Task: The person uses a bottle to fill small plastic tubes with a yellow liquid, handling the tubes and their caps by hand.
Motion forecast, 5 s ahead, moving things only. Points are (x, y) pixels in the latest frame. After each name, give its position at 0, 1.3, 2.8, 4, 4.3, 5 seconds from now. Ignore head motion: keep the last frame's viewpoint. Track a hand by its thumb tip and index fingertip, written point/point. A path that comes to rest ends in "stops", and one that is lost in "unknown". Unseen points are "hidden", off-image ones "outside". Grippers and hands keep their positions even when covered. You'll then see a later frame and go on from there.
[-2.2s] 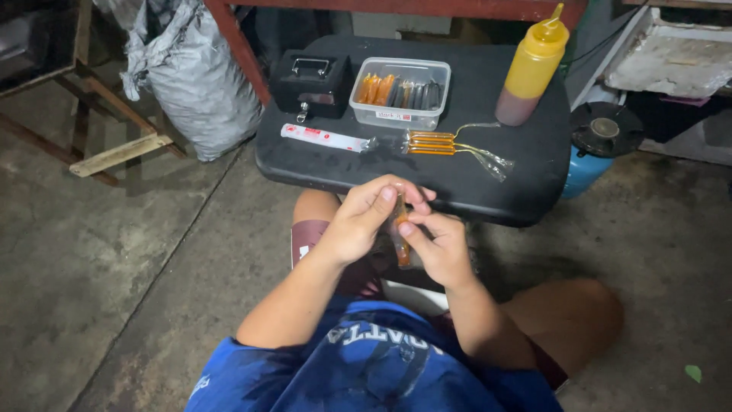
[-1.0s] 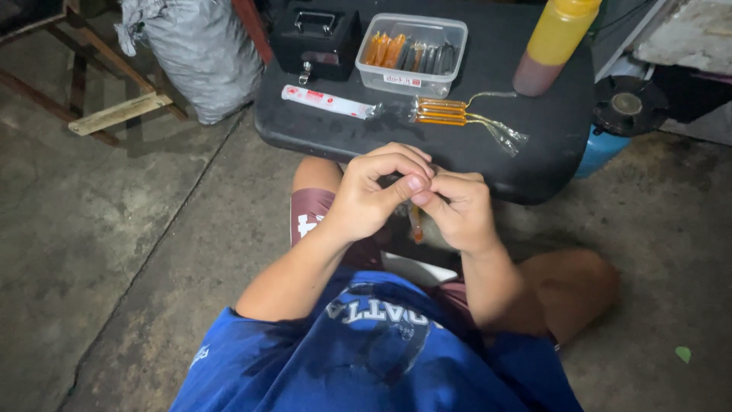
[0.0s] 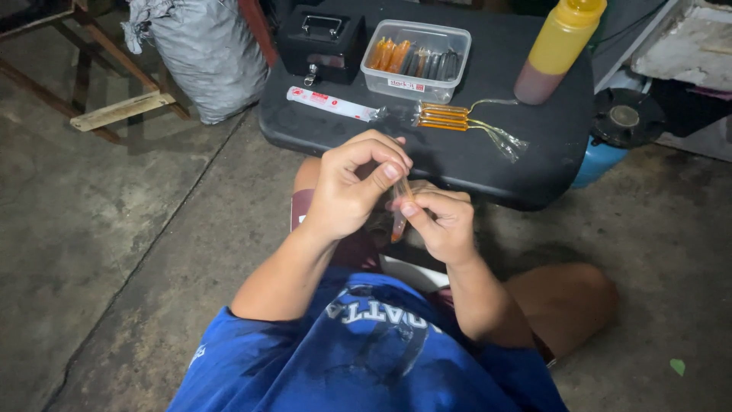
clear plastic tube with amber liquid: (400, 208) (365, 211) (342, 208) (337, 232) (335, 217) (328, 251)
left hand: (404, 164)/(405, 175) (375, 152)/(384, 164) (358, 159)/(366, 166) (330, 127)/(347, 144) (320, 125)/(338, 143) (316, 129)/(334, 149)
right hand: (402, 199)/(398, 213) (382, 172)/(399, 198) (376, 225)/(370, 166) (344, 200)/(347, 219) (341, 211)/(343, 230) (342, 227)/(335, 242)

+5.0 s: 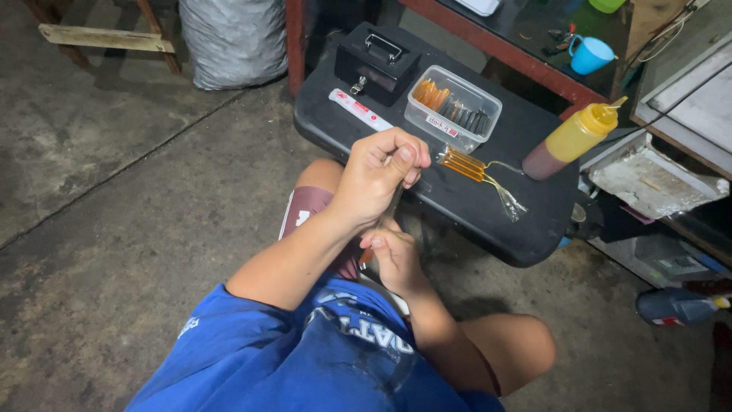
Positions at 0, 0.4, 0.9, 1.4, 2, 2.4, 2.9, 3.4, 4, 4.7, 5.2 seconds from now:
clear plastic tube with amber liquid: (368, 252) (393, 224) (397, 232) (389, 238) (380, 244) (374, 248) hidden hidden (418, 230) (446, 227) (445, 238)
left hand: (414, 141)/(419, 163) (434, 165)/(434, 183) (436, 176)/(432, 193) (401, 140)/(411, 166) (398, 138)/(407, 154) (409, 166)/(422, 180) (427, 199)/(432, 209) (401, 153)/(412, 173) (392, 153)/(404, 158) (428, 241)/(430, 231) (423, 244)/(431, 236)
right hand: (376, 234)/(361, 245) (389, 242)/(381, 234) (426, 194)/(411, 208) (375, 218)/(371, 230) (362, 231)/(359, 234) (381, 231)/(384, 241) (424, 217)/(416, 228) (389, 235)/(380, 239) (424, 220)/(410, 228) (471, 214)/(449, 217) (464, 222)/(450, 230)

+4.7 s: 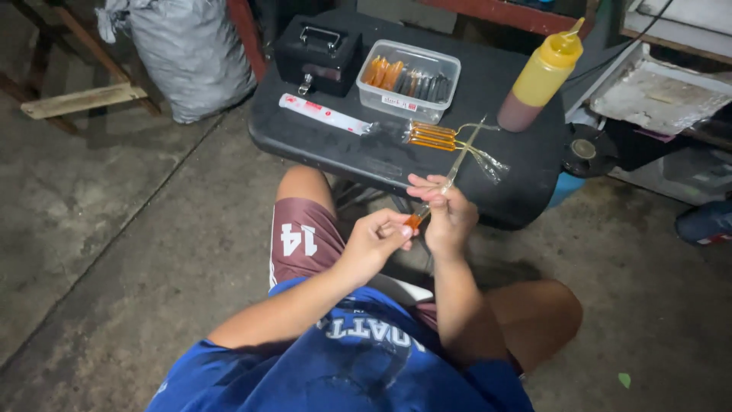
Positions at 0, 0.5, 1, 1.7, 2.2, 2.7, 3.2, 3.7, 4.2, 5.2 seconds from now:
clear plastic tube with amber liquid: (423, 213) (419, 227) (418, 229) (413, 227) (417, 233) (404, 225) (406, 239) (395, 231) (399, 215) (408, 228)
left hand: (410, 230)/(412, 218) (400, 237)/(408, 226) (399, 237)/(406, 231) (394, 258)/(399, 246) (395, 230)/(411, 239) (382, 239)/(389, 237) (396, 239)/(409, 236) (389, 227)/(402, 231) (392, 232)/(391, 217) (386, 231)/(390, 231)
right hand: (438, 197)/(422, 203) (428, 209)/(420, 219) (427, 217)/(427, 226) (434, 219)/(434, 213) (446, 215)/(436, 219) (436, 211)/(433, 218) (424, 220)/(418, 224) (404, 223)/(402, 229) (389, 224)/(393, 227) (402, 240)/(399, 228)

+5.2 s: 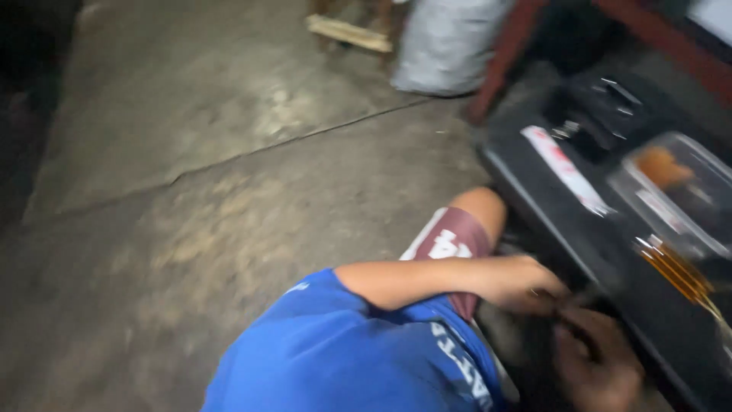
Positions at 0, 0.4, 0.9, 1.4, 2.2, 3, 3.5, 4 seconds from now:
clear plastic tube with amber liquid: (572, 322) (567, 327) hidden hidden (582, 316) (599, 321) (574, 293) (591, 318)
left hand: (560, 310)/(558, 312) (558, 327)/(555, 329) (566, 331)/(578, 327) (575, 328)/(620, 307) (578, 336)/(596, 317) (586, 331)/(595, 327) (588, 311)/(602, 310) (587, 332)/(581, 326)

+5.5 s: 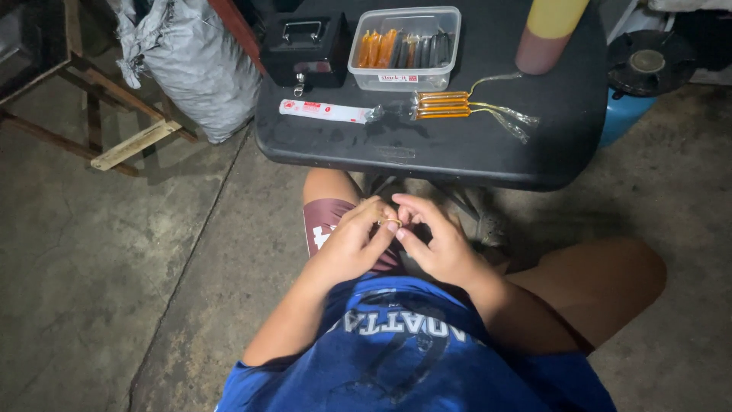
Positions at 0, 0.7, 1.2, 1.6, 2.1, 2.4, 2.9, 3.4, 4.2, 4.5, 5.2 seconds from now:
clear plastic tube with amber liquid: (391, 222) (397, 215) (400, 210) (406, 207) (406, 221) (388, 199) (400, 205) (401, 210) (413, 216) (417, 219) (430, 205)
left hand: (397, 225)/(393, 227) (390, 231)/(386, 238) (395, 217)/(393, 213) (394, 213)/(398, 215) (399, 233)/(406, 236) (391, 203)/(391, 213) (400, 213)/(400, 220) (392, 207)/(396, 215) (416, 227)/(422, 223) (412, 230)/(417, 232) (417, 220)/(428, 217)
right hand: (400, 229)/(396, 196) (395, 237)/(364, 235) (416, 213)/(397, 189) (415, 203)/(407, 179) (414, 212)/(400, 195) (416, 201)/(415, 194) (409, 220)/(417, 227) (425, 200)/(444, 218) (422, 200)/(433, 213) (429, 196)/(440, 214) (459, 169)/(465, 183)

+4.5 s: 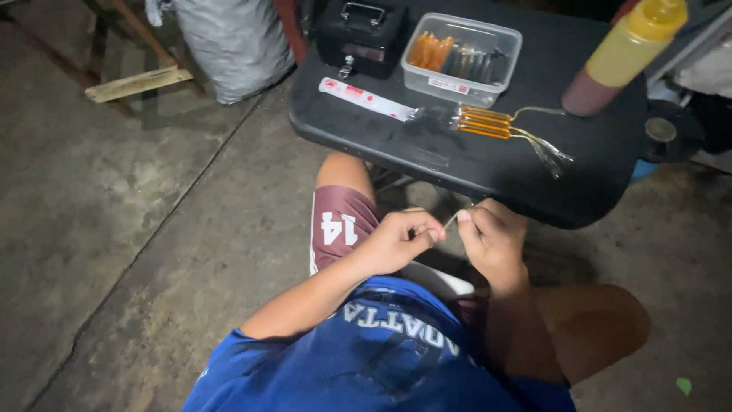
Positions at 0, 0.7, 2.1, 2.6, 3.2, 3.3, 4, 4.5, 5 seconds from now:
clear plastic tube with amber liquid: (446, 227) (453, 216) (468, 213) (479, 215) (474, 213) (470, 212) (464, 209) (461, 215) hidden
left hand: (438, 236)/(443, 239) (437, 228)/(449, 227) (458, 221)/(464, 215) (465, 224)/(473, 222) (459, 223)/(468, 219) (459, 219)/(465, 213) (452, 211)/(457, 203) (451, 223)/(455, 208) (446, 222)/(453, 212)
right hand: (463, 207)/(468, 227) (492, 188)/(493, 203) (479, 227)/(475, 220) (492, 219)/(495, 214) (500, 205)/(482, 214) (473, 233)/(478, 226) (469, 211)/(466, 212) (456, 212)/(454, 217) (463, 206)/(461, 214)

